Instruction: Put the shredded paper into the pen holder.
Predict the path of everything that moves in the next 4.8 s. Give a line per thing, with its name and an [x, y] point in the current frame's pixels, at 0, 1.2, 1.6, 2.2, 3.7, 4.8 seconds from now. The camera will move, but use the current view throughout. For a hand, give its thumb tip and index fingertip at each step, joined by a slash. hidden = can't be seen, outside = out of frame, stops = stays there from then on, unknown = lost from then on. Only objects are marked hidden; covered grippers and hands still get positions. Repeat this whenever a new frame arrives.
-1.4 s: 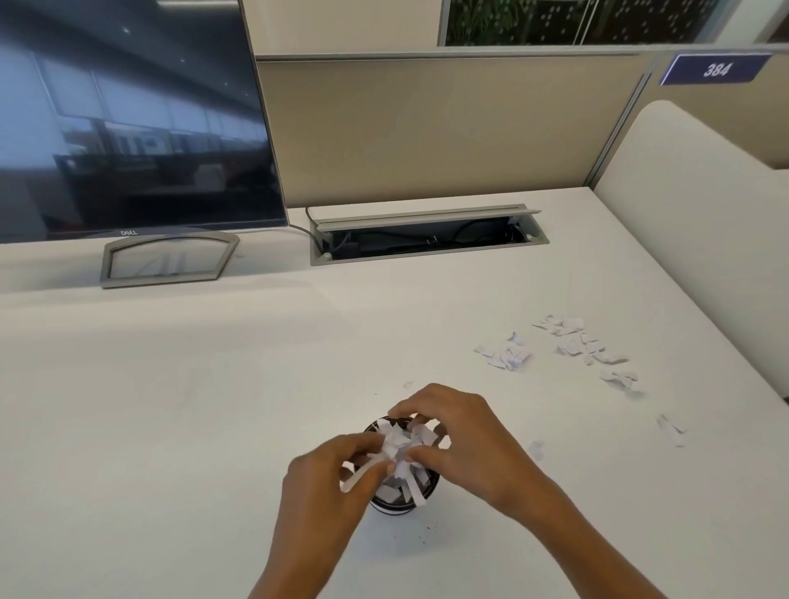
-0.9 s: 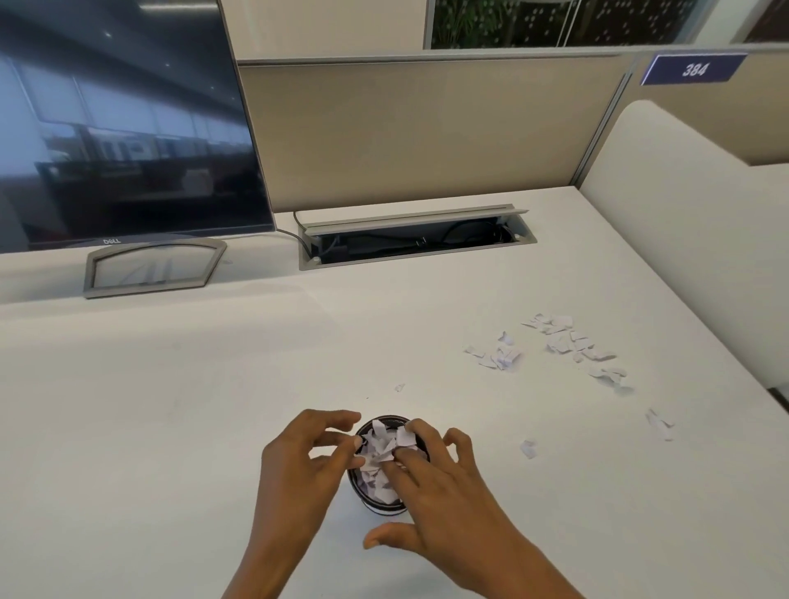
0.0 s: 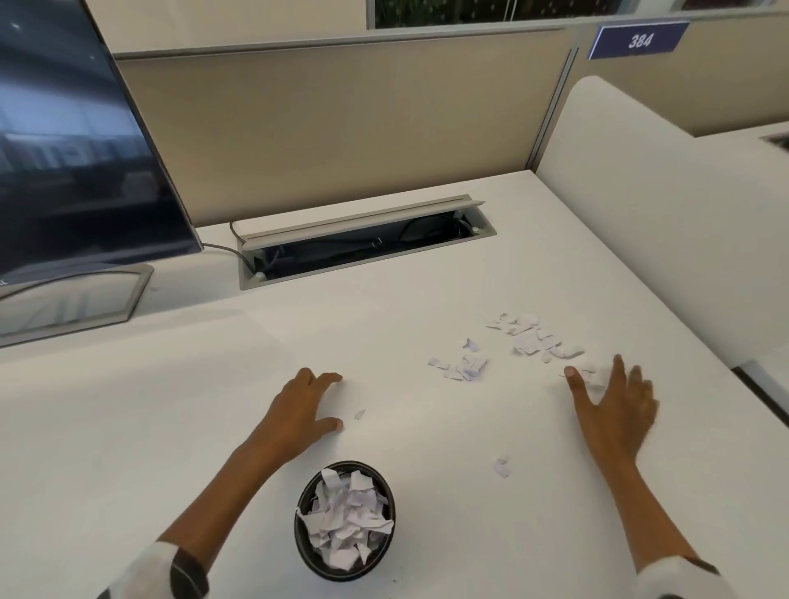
bunch of shredded white paper: [524, 348] [390, 409] [388, 418] [357, 435] [336, 522] [340, 531]
left hand: [344, 420]/[341, 373] [389, 451]/[358, 352] [378, 438]/[375, 416] [349, 439]/[353, 428] [332, 552]/[333, 563] outside/[342, 554]
right hand: [568, 373]/[618, 363] [469, 448]/[507, 402] [381, 465]/[395, 404] [371, 450]/[359, 439] outside/[350, 555] outside/[371, 569]

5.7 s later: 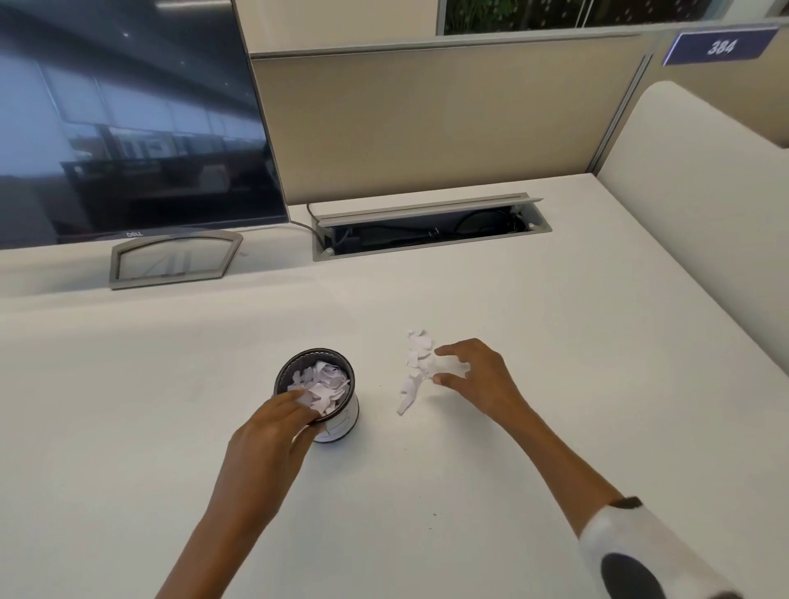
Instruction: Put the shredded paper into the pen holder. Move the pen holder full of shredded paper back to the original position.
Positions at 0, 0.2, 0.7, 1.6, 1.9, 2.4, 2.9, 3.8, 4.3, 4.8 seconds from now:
black mesh pen holder: [319, 394] [329, 397] [333, 399] [335, 396] [336, 396] [335, 395] [335, 396] [334, 398] [288, 381] [316, 361]
small white paper scraps: [422, 364] [416, 370] [412, 363] [414, 339] [414, 339] [404, 345] [400, 379] [332, 361] hidden hidden
left hand: [319, 440]/[321, 431] [329, 442]/[332, 428] [336, 435]/[336, 411] [362, 421]/[309, 361] [360, 422]/[308, 363] [362, 421]/[309, 363] [364, 421]/[309, 364] [364, 421]/[318, 363] [311, 399]/[254, 347] [343, 391]/[286, 324]
right hand: [428, 382]/[430, 358] [397, 403]/[398, 375] [413, 377]/[406, 373] [427, 341]/[402, 320] [430, 353]/[411, 348] [426, 348]/[414, 348] [400, 391]/[394, 371] [334, 365]/[332, 360] [487, 319]/[479, 310] [344, 378]/[343, 336]

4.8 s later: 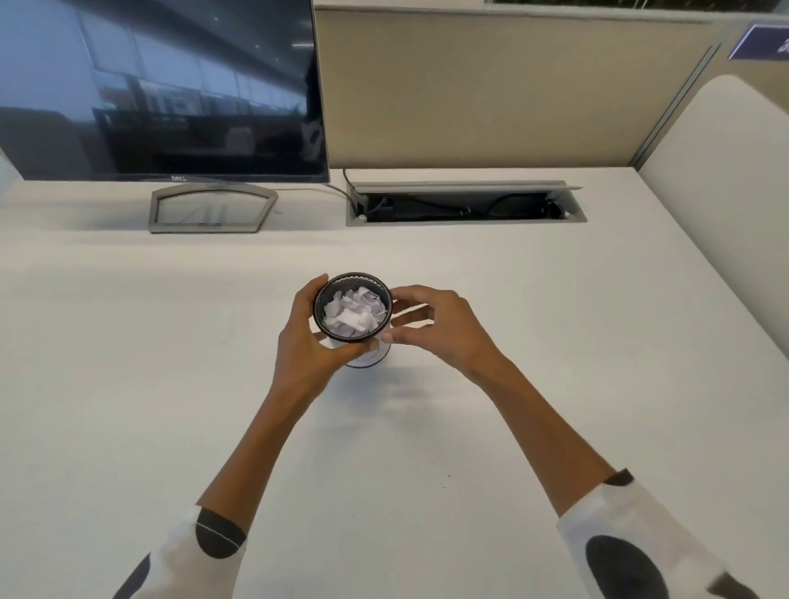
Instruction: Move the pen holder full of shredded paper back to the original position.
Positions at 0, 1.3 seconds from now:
black mesh pen holder: [354, 319] [270, 245]
left hand: [379, 348]/[328, 280] [270, 258]/[237, 226]
right hand: [381, 337]/[382, 297] [298, 252]/[288, 229]

